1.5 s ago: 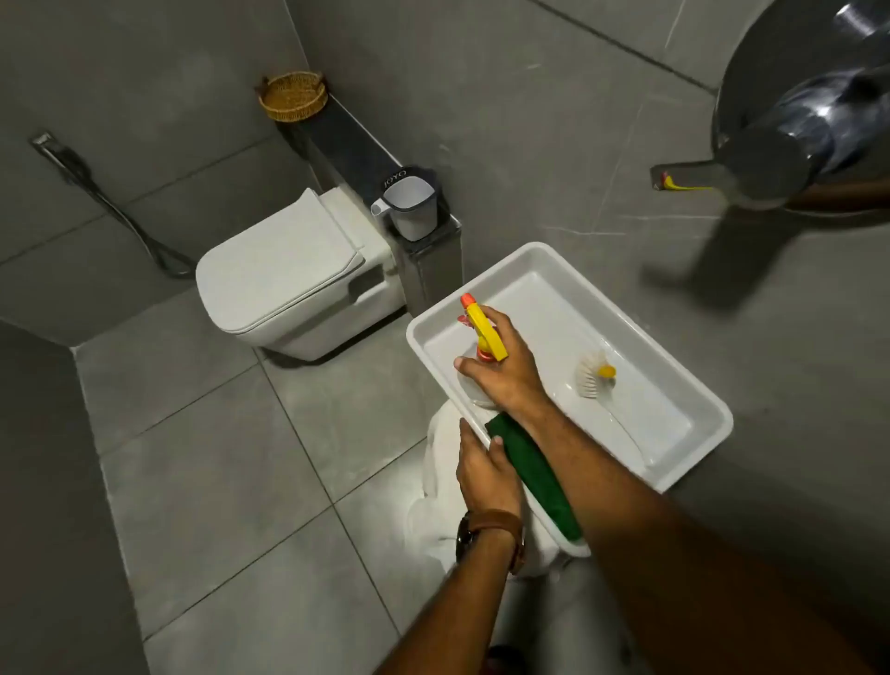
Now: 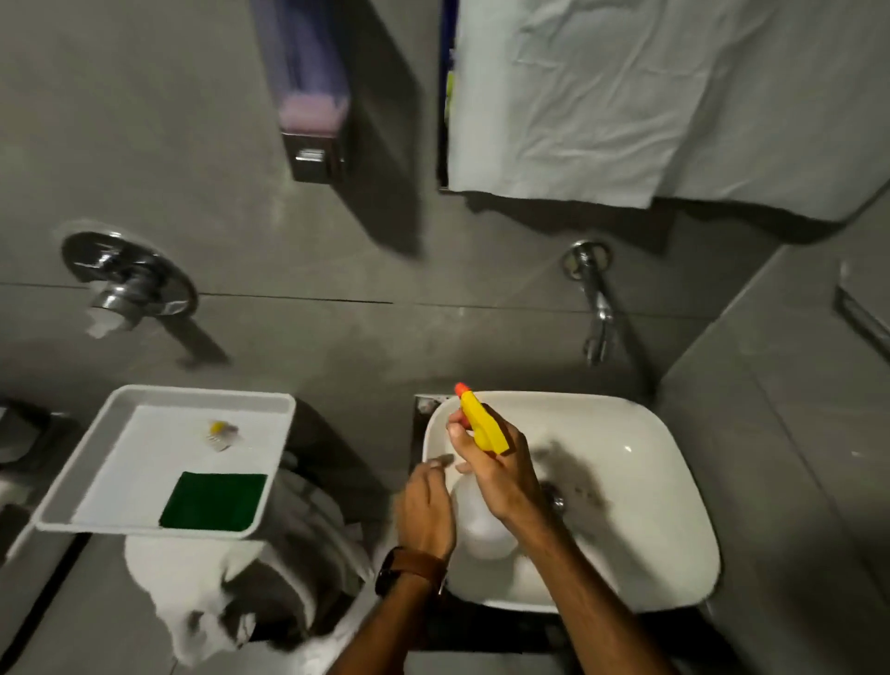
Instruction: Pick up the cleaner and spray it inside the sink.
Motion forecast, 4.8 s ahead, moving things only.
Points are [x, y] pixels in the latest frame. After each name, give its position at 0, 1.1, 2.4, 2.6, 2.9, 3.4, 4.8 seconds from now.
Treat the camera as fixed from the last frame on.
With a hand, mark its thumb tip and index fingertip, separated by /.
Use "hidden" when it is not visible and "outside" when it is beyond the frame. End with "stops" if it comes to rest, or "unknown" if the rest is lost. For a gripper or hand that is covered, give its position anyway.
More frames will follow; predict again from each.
spray bottle with yellow nozzle: [481, 484] [638, 548] [605, 644] [619, 612] [641, 597] [629, 629] [311, 480]
left hand: [434, 467]/[453, 463] [455, 500]/[435, 466] [455, 499]/[434, 466] [442, 511]/[422, 468] [432, 510]/[418, 468] [431, 506]/[420, 471] [181, 537]/[166, 530]
right hand: [454, 424]/[445, 410] [608, 465]/[602, 461] [568, 537]/[569, 548] [583, 507]/[584, 529] [602, 498]/[594, 486] [577, 531]/[583, 553] [208, 440]/[204, 425]

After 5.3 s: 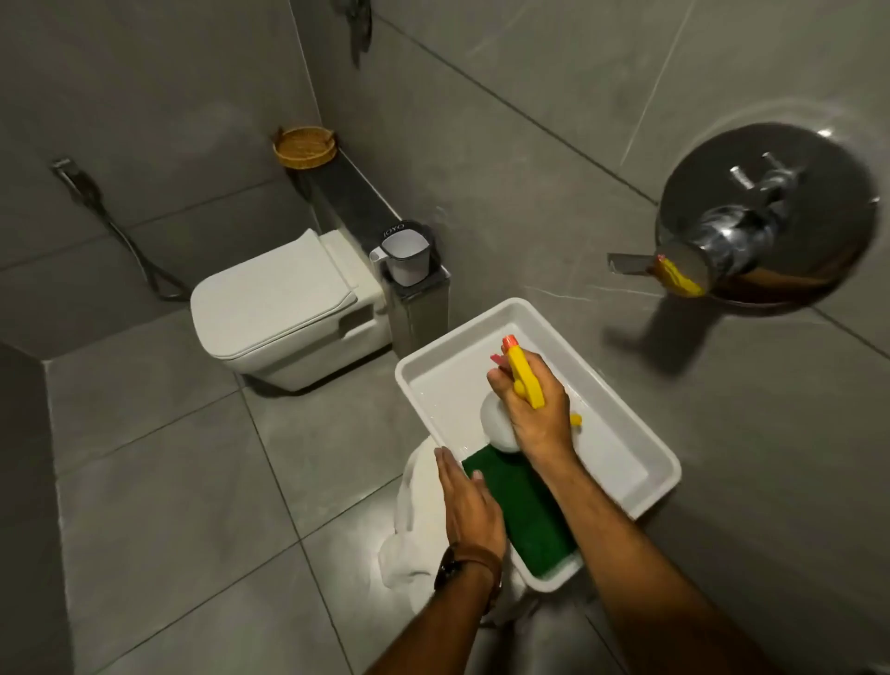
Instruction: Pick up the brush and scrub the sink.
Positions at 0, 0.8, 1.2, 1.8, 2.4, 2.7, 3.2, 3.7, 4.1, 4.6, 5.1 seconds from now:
spray bottle with yellow nozzle: [513, 401] [467, 402] stops
white and yellow scrub brush: [577, 422] [573, 436] [640, 479] outside outside outside outside outside outside outside hidden
left hand: [471, 472]/[440, 446] [484, 509]/[450, 454] [571, 510]/[538, 464] outside outside outside outside outside outside outside outside
right hand: [489, 371]/[500, 347] [576, 473]/[581, 468] [656, 510]/[654, 508] outside outside outside outside outside outside outside unknown

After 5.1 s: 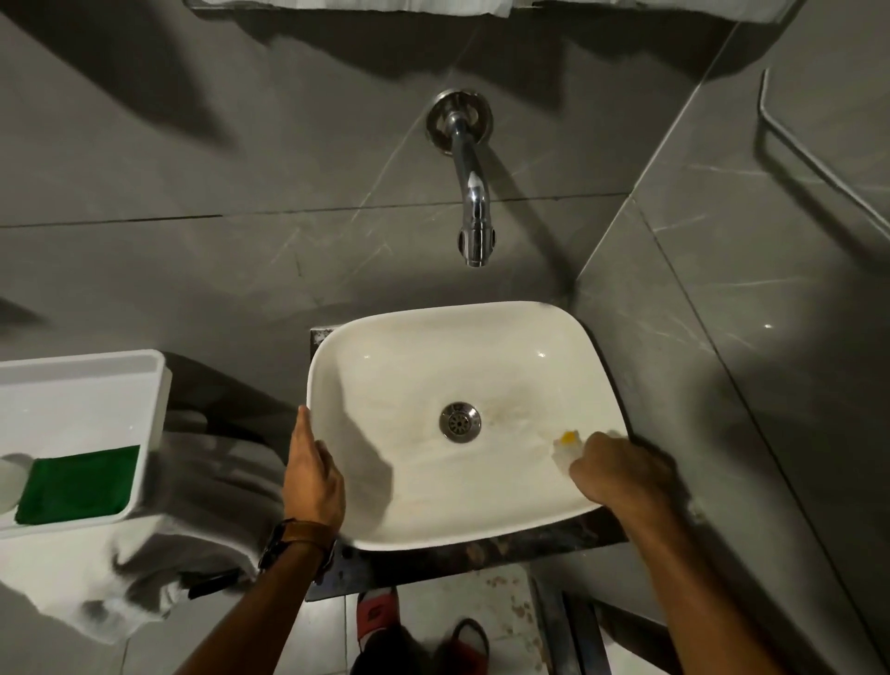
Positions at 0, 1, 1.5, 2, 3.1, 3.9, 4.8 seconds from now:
white and yellow scrub brush: [572, 452] [403, 364] [341, 387] [351, 437] [518, 376] [516, 482] [406, 506]
left hand: [321, 444]/[301, 408] [323, 443]/[303, 407] [327, 430]/[306, 404] [331, 428]/[306, 403] [323, 446]/[302, 409] stops
right hand: [578, 454]/[593, 457] [417, 406]/[407, 365] [339, 421]/[329, 395] [371, 472]/[358, 477] [528, 401]/[525, 395] [523, 497]/[527, 484] [435, 520]/[435, 503]

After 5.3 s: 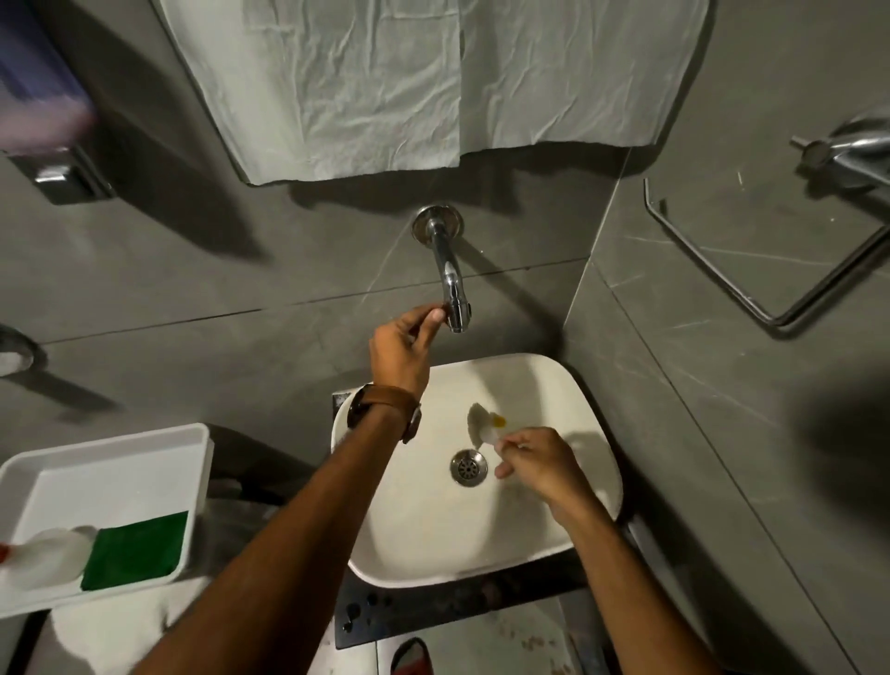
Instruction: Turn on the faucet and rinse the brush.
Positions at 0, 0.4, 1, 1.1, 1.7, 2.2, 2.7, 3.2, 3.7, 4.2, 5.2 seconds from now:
white and yellow scrub brush: [489, 431] [479, 408] [478, 394] [479, 390] [490, 465] [471, 356] [464, 377] [476, 374] [486, 361] [504, 494] [342, 444]
left hand: [443, 315]/[444, 307] [444, 310]/[448, 306] [468, 313]/[462, 305] [471, 313]/[465, 306] [470, 314]/[463, 306] [470, 314]/[460, 304] [468, 313]/[460, 307] [469, 313]/[461, 307] [467, 313]/[460, 310] [482, 314]/[452, 308] [244, 453]/[233, 441]
right hand: [498, 448]/[494, 457] [493, 424]/[490, 428] [498, 398]/[492, 410] [501, 394]/[494, 408] [494, 452]/[499, 475] [497, 368]/[495, 363] [495, 371]/[489, 387] [506, 369]/[498, 384] [516, 356]/[509, 365] [520, 485]/[528, 508] [367, 447]/[356, 459]

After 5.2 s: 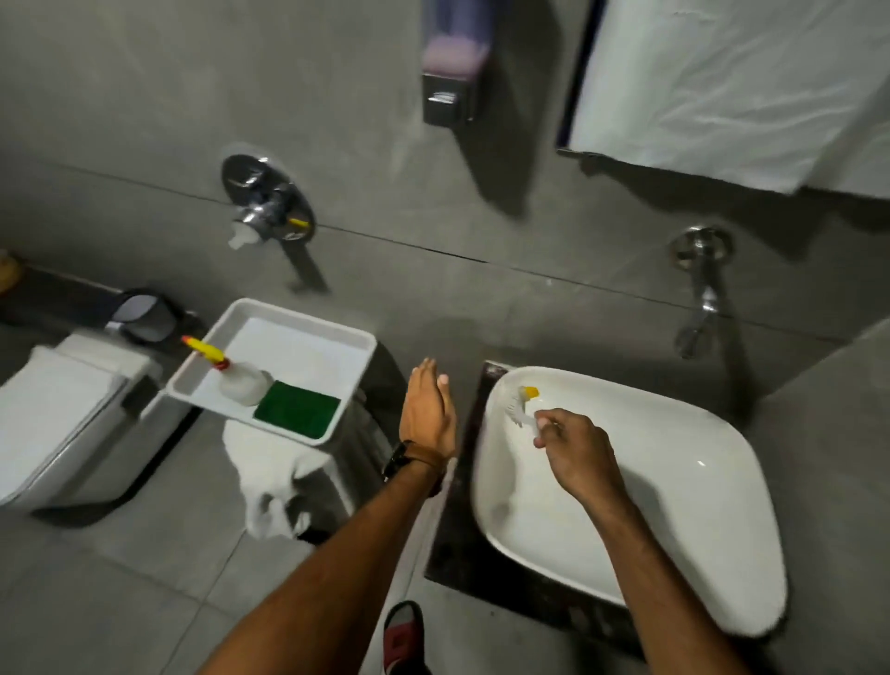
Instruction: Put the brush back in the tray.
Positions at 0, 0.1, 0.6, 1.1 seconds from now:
white and yellow scrub brush: [526, 411] [473, 397] [327, 373] [301, 358]
left hand: [440, 377]/[430, 363] [390, 380]/[380, 367] [262, 407]/[242, 405] [283, 435]/[248, 409]
right hand: [548, 424]/[532, 430] [496, 407]/[483, 407] [341, 384]/[336, 377] [332, 377]/[319, 357]

